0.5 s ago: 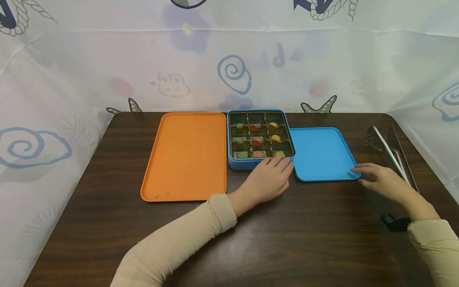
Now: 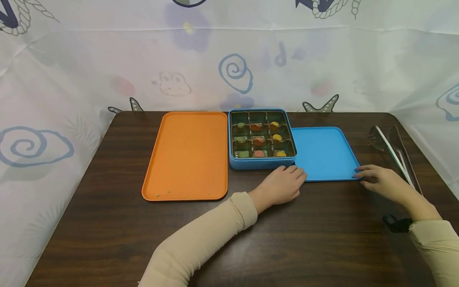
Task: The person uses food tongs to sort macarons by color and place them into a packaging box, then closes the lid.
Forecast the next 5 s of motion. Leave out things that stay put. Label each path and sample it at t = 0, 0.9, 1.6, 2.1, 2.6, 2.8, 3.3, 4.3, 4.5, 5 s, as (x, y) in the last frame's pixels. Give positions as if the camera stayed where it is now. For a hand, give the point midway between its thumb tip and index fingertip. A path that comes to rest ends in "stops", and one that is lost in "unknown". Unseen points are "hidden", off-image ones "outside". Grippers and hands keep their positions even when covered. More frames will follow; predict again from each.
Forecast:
blue box lid: (324, 153) (331, 160) (347, 157) (345, 159) (335, 148) (326, 144) (305, 130) (267, 125) (265, 126) (262, 129)
left hand: (297, 182) (298, 189) (309, 169) (303, 151) (287, 131) (276, 126) (258, 129) (229, 126) (228, 126) (225, 128)
right hand: (350, 180) (363, 192) (388, 164) (384, 152) (362, 151) (354, 147) (336, 132) (293, 126) (291, 126) (286, 130)

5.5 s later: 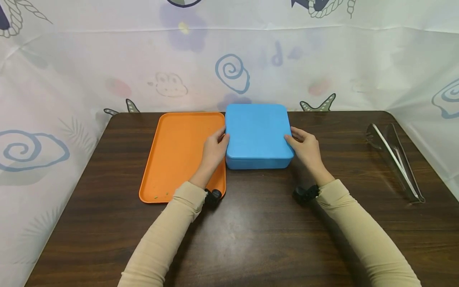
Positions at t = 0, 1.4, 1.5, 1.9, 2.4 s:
left hand: (221, 129) (235, 126) stops
right hand: (282, 132) (267, 124) stops

